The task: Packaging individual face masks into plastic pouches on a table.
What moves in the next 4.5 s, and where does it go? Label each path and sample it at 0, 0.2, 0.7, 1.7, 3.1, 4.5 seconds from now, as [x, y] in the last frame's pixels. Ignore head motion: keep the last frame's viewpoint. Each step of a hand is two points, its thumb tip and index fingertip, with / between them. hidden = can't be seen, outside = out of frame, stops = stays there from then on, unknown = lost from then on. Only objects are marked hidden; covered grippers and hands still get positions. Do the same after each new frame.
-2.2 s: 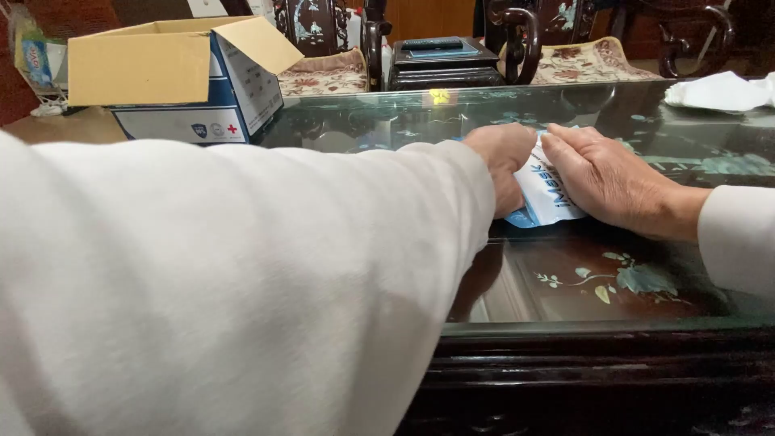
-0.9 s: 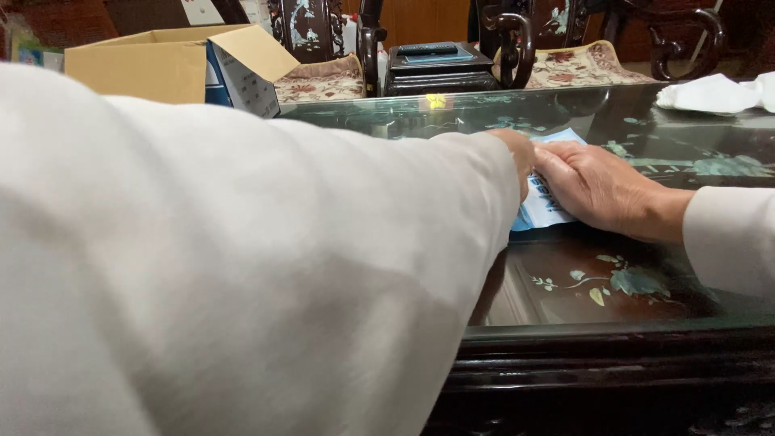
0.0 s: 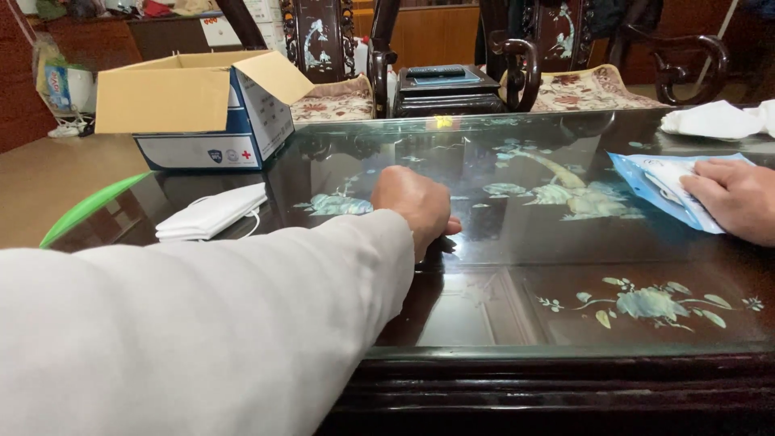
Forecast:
blue and white iMask pouch: [672, 185] [671, 184] [670, 186] [672, 185] hidden [654, 174]
white folded face mask: [213, 208] [213, 208] [222, 203] [491, 167] [480, 152] [491, 184]
left hand: [421, 222]/[423, 241] [403, 184]/[422, 191] [210, 219]/[180, 219] [456, 191]/[454, 181] [472, 186]/[485, 189] [470, 182]/[486, 186]
right hand: [685, 175]/[701, 197] [685, 172]/[698, 195] [685, 172]/[695, 193] [678, 174]/[708, 156] [496, 177]/[490, 186] [637, 180]/[677, 167]

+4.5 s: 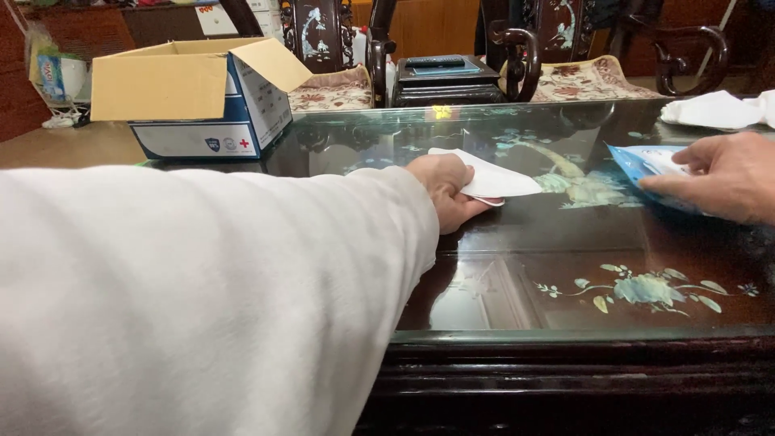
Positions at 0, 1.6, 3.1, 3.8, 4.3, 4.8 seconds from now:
blue and white iMask pouch: [654, 167] [546, 204] [649, 175] [652, 178] [653, 180] [647, 200]
white folded face mask: hidden [231, 190] [231, 190] [219, 193] [281, 119] [478, 148]
left hand: [469, 175]/[485, 179] [504, 211]/[499, 210] [420, 186]/[423, 196] [221, 215]/[177, 224] [280, 138]/[267, 138] [455, 161]/[450, 170]
right hand: [638, 173]/[678, 160] [545, 162]/[547, 157] [662, 167]/[675, 190] [670, 166]/[681, 154] [670, 167]/[679, 155] [668, 152]/[710, 136]

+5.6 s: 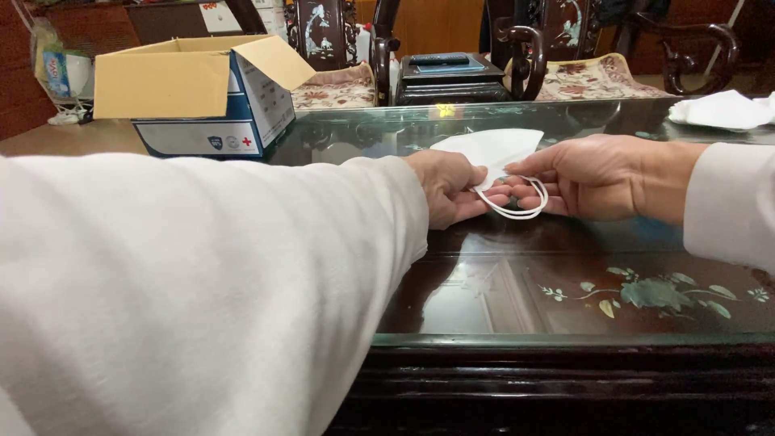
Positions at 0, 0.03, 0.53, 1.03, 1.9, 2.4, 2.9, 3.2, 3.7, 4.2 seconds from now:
blue and white iMask pouch: [660, 228] [660, 228] [660, 228] [660, 228] [572, 184] [535, 196] [546, 201] [545, 204] [542, 203] [629, 175]
white folded face mask: [488, 151] [487, 150] [502, 162] [508, 182] [544, 174] [490, 190] hidden hidden hidden hidden
left hand: [485, 177]/[495, 188] [484, 177]/[496, 188] [478, 172]/[492, 168] [485, 172]/[478, 163] [522, 175]/[513, 179] [481, 155]/[507, 155] [510, 204]/[523, 180] [511, 204]/[500, 214] [500, 208]/[494, 196] [410, 191]/[405, 189]
right hand: [509, 173]/[502, 179] [508, 172]/[500, 179] [515, 170]/[502, 174] [598, 134]/[609, 126] [578, 151]/[580, 176] [547, 149]/[549, 158] [550, 163]/[548, 139] [548, 168]/[540, 147] [537, 175]/[532, 169] [647, 163]/[661, 187]

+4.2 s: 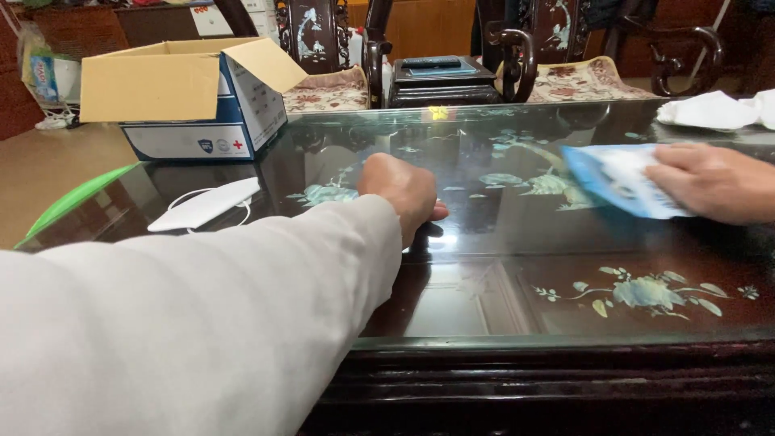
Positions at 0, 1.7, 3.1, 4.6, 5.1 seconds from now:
blue and white iMask pouch: [624, 179] [669, 178] hidden [604, 169] [532, 177]
white folded face mask: [208, 205] [453, 128] [483, 164] [497, 175] [514, 180]
left hand: [407, 197]/[402, 195] [411, 125]/[396, 134] [461, 165]/[476, 160] [473, 165]/[473, 175] [499, 196]/[478, 186]
right hand: [641, 167]/[654, 191] [651, 91]/[673, 97] [498, 171]/[488, 176] [629, 144]/[637, 165] [542, 151]/[542, 181]

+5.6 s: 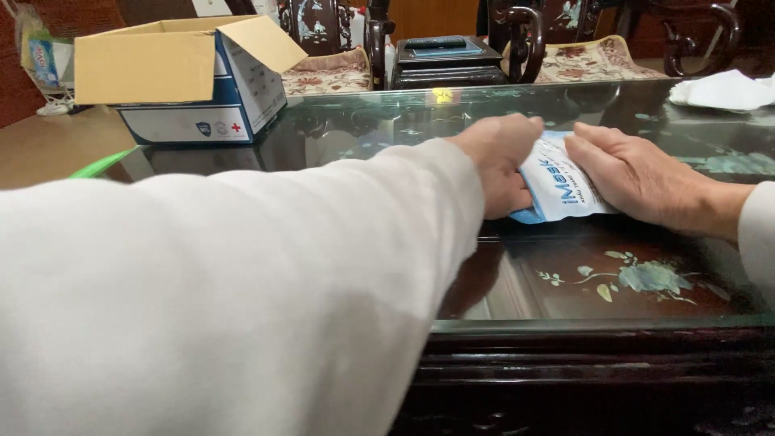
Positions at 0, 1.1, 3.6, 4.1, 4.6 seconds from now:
stack of white face masks: [721, 90] [721, 90] [721, 90] [721, 90] [744, 76]
left hand: [543, 122]/[557, 139] [517, 174]/[503, 165] [348, 178]/[336, 170] [343, 178]/[332, 173] [411, 134]/[385, 160]
right hand: [566, 135]/[563, 171] [557, 156]/[553, 145] unknown

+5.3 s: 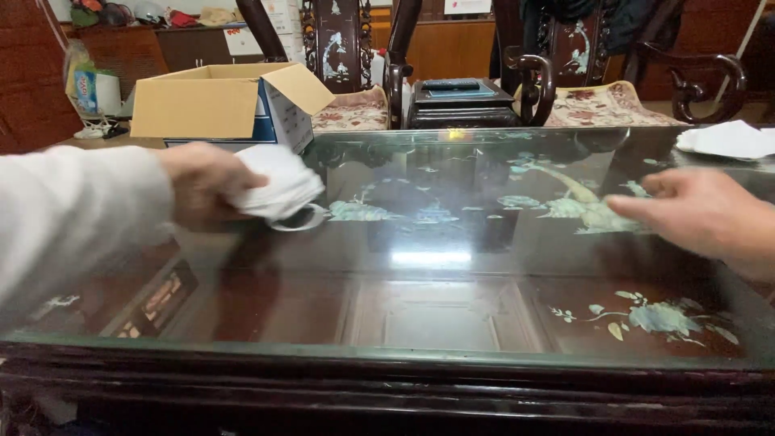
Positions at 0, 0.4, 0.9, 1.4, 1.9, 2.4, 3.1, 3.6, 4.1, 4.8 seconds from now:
stack of white face masks: [276, 184] [264, 198] [274, 196] stops
white folded face mask: hidden hidden [254, 180] [506, 148] [514, 184] [534, 190] [508, 212] [510, 216] [517, 215] [543, 204]
blue and white iMask pouch: hidden hidden hidden hidden hidden hidden hidden hidden [730, 211] [639, 203]
left hand: [268, 185]/[266, 181] [260, 203]/[210, 203] [257, 190]/[232, 171] [473, 142]/[466, 161] [496, 204]/[508, 209] [494, 210]/[505, 210] [487, 197]/[479, 201] [489, 200]/[478, 207] [495, 203]/[499, 207] [519, 188]/[521, 181]
right hand: [598, 200]/[641, 181] [614, 223]/[642, 214] [616, 224]/[647, 213] [546, 127]/[522, 160] [524, 201]/[519, 208] [556, 192]/[524, 197] unknown

